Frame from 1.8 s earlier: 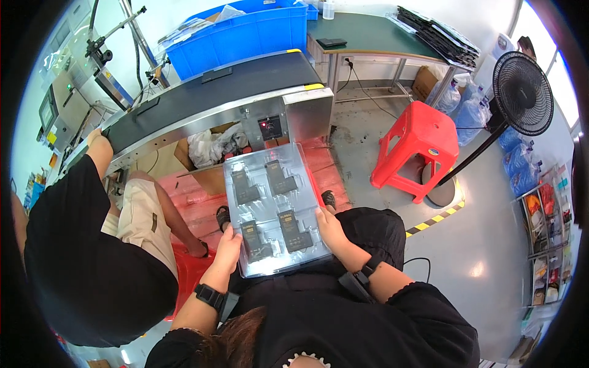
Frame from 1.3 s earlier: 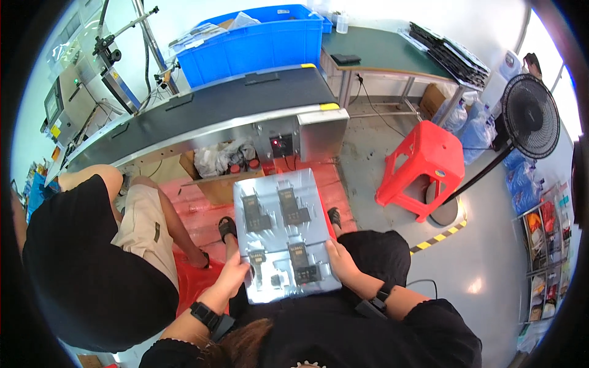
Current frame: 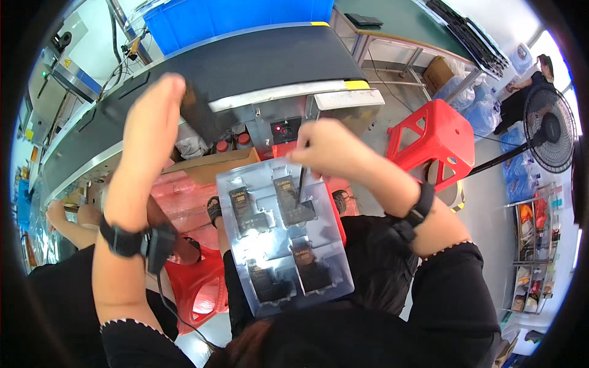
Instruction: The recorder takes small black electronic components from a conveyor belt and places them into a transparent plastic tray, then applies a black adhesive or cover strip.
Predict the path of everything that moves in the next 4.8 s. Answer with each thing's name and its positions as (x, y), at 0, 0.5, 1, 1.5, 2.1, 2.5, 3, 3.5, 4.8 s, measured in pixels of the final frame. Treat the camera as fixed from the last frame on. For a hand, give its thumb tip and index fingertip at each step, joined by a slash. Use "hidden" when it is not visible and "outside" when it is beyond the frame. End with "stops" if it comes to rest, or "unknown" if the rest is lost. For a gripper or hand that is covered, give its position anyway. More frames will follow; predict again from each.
clear plastic tray: (283, 236) (283, 236) (283, 236) (283, 236) (283, 236) (283, 236) (283, 236) (283, 236) (278, 225)
clear plastic tray: hidden (80, 152) (80, 152) (80, 152) (80, 152) (80, 152) (80, 152) (80, 152) (278, 219)
black L-shaped battery: (302, 179) (291, 202) stops
black L-shaped battery: (198, 112) (245, 215) stops
black L-shaped battery: (133, 86) (133, 86) (133, 86) (243, 40) (291, 36) (294, 149) (309, 273) (306, 260) (308, 270)
black L-shaped battery: (86, 120) (86, 120) (86, 120) (165, 71) (188, 88) (218, 112) (263, 280) stops
left hand: (183, 94)/(184, 92) (251, 213)/(235, 186) (218, 169)/(202, 128) (167, 63)/(149, 70) (218, 50)/(209, 49) (196, 96)/(192, 101) (253, 273)/(244, 257) (202, 158)/(206, 157) (226, 207)/(229, 205)
right hand: (292, 156)/(309, 156) (294, 181)/(306, 168) (307, 24)/(308, 0) (255, 51)/(256, 26) (310, 53)/(305, 44) (332, 147)/(313, 130) (314, 273)/(302, 254) (316, 285)/(306, 262) (314, 215)/(323, 197)

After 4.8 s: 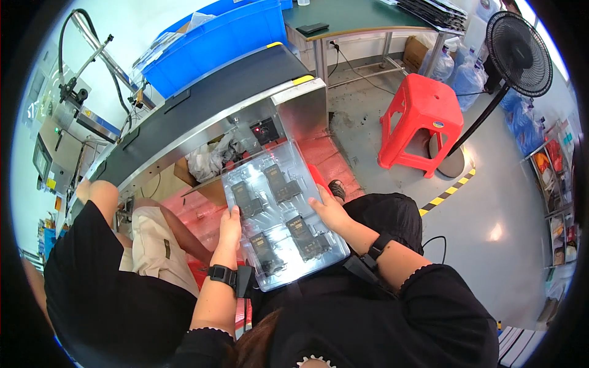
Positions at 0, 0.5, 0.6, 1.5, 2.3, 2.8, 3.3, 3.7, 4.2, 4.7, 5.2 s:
black L-shaped battery: (177, 100) (177, 100) (177, 100) (267, 59) (257, 123) (280, 182) stops
black L-shaped battery: (130, 139) (130, 139) (130, 139) hidden (218, 99) (242, 200) stops
black L-shaped battery: (99, 170) (99, 170) (99, 170) (99, 170) (99, 170) (99, 170) (99, 170) (206, 67) (229, 47) (286, 166) (312, 164)
left hand: (236, 206)/(240, 207) (238, 213)/(241, 216) (240, 218)/(244, 220) (213, 81)/(203, 78) (196, 86)/(196, 84) (237, 181)/(237, 178) (297, 226)/(291, 194) (300, 215)/(292, 187) (235, 76)/(219, 71) (258, 67)/(242, 66) (267, 55)/(267, 54)
right hand: (310, 199)/(318, 185) (314, 204)/(323, 194) (316, 211)/(325, 202) (271, 52)/(289, 48) (254, 127)/(267, 114) (261, 150)/(252, 147) (238, 64)/(236, 47) (267, 68)/(268, 60) (281, 48)/(285, 48) (304, 152)/(301, 145) (329, 166)/(328, 164)

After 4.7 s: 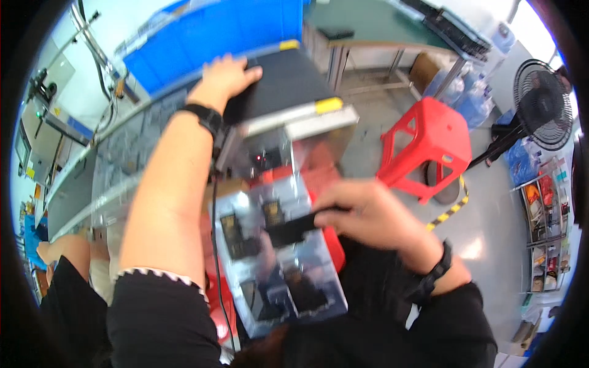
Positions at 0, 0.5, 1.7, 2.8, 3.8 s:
clear plastic tray: (136, 156) (136, 156) (233, 127) (310, 259) (273, 257)
black L-shaped battery: (294, 229) (325, 229) (298, 293) stops
black L-shaped battery: hidden hidden (265, 298) (255, 299) (259, 309)
black L-shaped battery: hidden hidden (119, 152) (119, 152) (290, 49)
left hand: (257, 71)/(235, 66) (270, 57)/(270, 55) (254, 302)/(243, 306) (273, 314)/(257, 294) (225, 298)/(218, 271)
right hand: (323, 222)/(318, 211) (346, 228)/(343, 222) (323, 139)/(312, 124) (378, 323)/(374, 303) (298, 50)/(317, 52)

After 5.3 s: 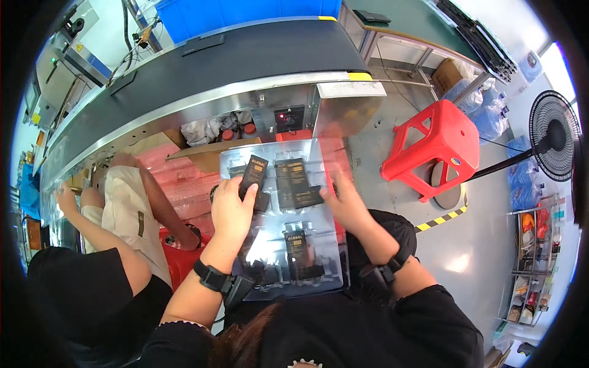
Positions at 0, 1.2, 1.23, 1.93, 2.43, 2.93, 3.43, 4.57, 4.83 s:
clear plastic tray: hidden (104, 121) (104, 121) (104, 121) (104, 121) (104, 121) (104, 121) (229, 180) (261, 230)
black L-shaped battery: (253, 178) (243, 191) stops
black L-shaped battery: (203, 44) (304, 27) (310, 25) (362, 70) (315, 251) (300, 252) (302, 257) stops
black L-shaped battery: (122, 83) (122, 83) (122, 83) (273, 34) (276, 85) (256, 260) stops
left hand: (253, 188)/(241, 179) (247, 210)/(237, 186) (246, 210)/(237, 185) (268, 37)/(267, 28) (288, 49)/(273, 55) (243, 255)/(234, 263) (246, 251)/(227, 229) (167, 226)/(183, 207) (187, 203)/(198, 200)
right hand: (323, 191)/(336, 165) (320, 32)/(323, 24) (323, 31)/(326, 25) (384, 75)/(372, 75) (319, 243)/(313, 237) (314, 277)/(300, 260) (330, 255)/(342, 225) (291, 280)/(270, 254) (311, 218)/(327, 185)

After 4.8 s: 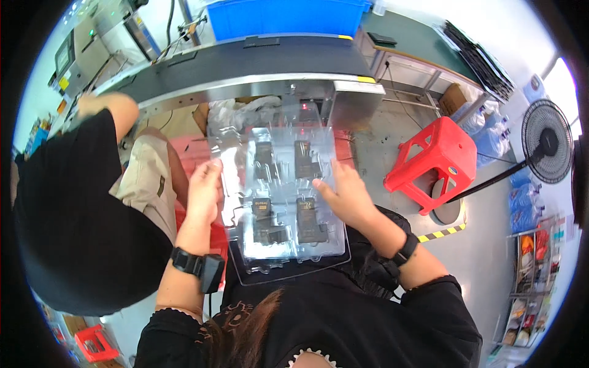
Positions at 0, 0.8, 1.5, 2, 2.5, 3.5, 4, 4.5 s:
clear plastic tray: (276, 191) (291, 192) stops
black L-shaped battery: (261, 42) (261, 42) (348, 39) (303, 163) (297, 158) (304, 160) stops
black L-shaped battery: (182, 58) (182, 58) (282, 42) (297, 34) (254, 152) (266, 162) stops
black L-shaped battery: hidden (165, 58) (165, 58) (165, 58) (165, 58) (325, 42) (338, 42) (308, 224)
black L-shaped battery: hidden hidden (165, 60) (165, 60) (165, 60) (165, 60) (278, 42) (268, 39)
left hand: (216, 162)/(224, 163) (238, 92)/(234, 91) (272, 48)/(271, 43) (287, 42)/(281, 42) (237, 148)/(244, 156) (272, 151)/(272, 115) (266, 43)/(267, 38) (273, 15)/(266, 19)
right hand: (319, 185)/(335, 161) (356, 58)/(357, 50) (365, 46)/(368, 44) (317, 155)/(306, 147) (293, 197)/(295, 172) (334, 51)/(335, 40) (358, 50)/(358, 43) (319, 206)/(311, 200)

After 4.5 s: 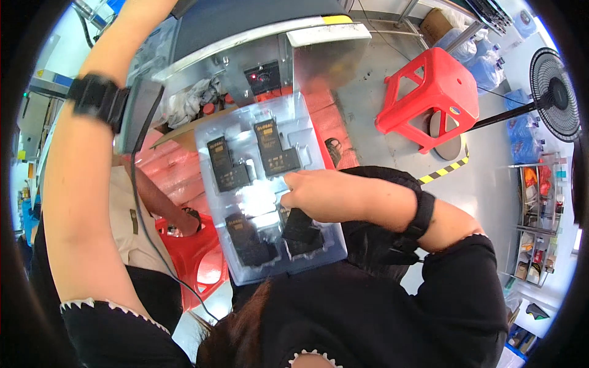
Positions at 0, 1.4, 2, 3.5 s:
clear plastic tray: (147, 55) (147, 55) (257, 34) (273, 184)
black L-shaped battery: (182, 6) (245, 243) stops
left hand: outside (307, 254)/(306, 223) (327, 240)/(310, 214) (215, 189)/(206, 180)
right hand: (307, 205)/(295, 200) (306, 181)/(304, 164) (337, 96)/(337, 74) outside

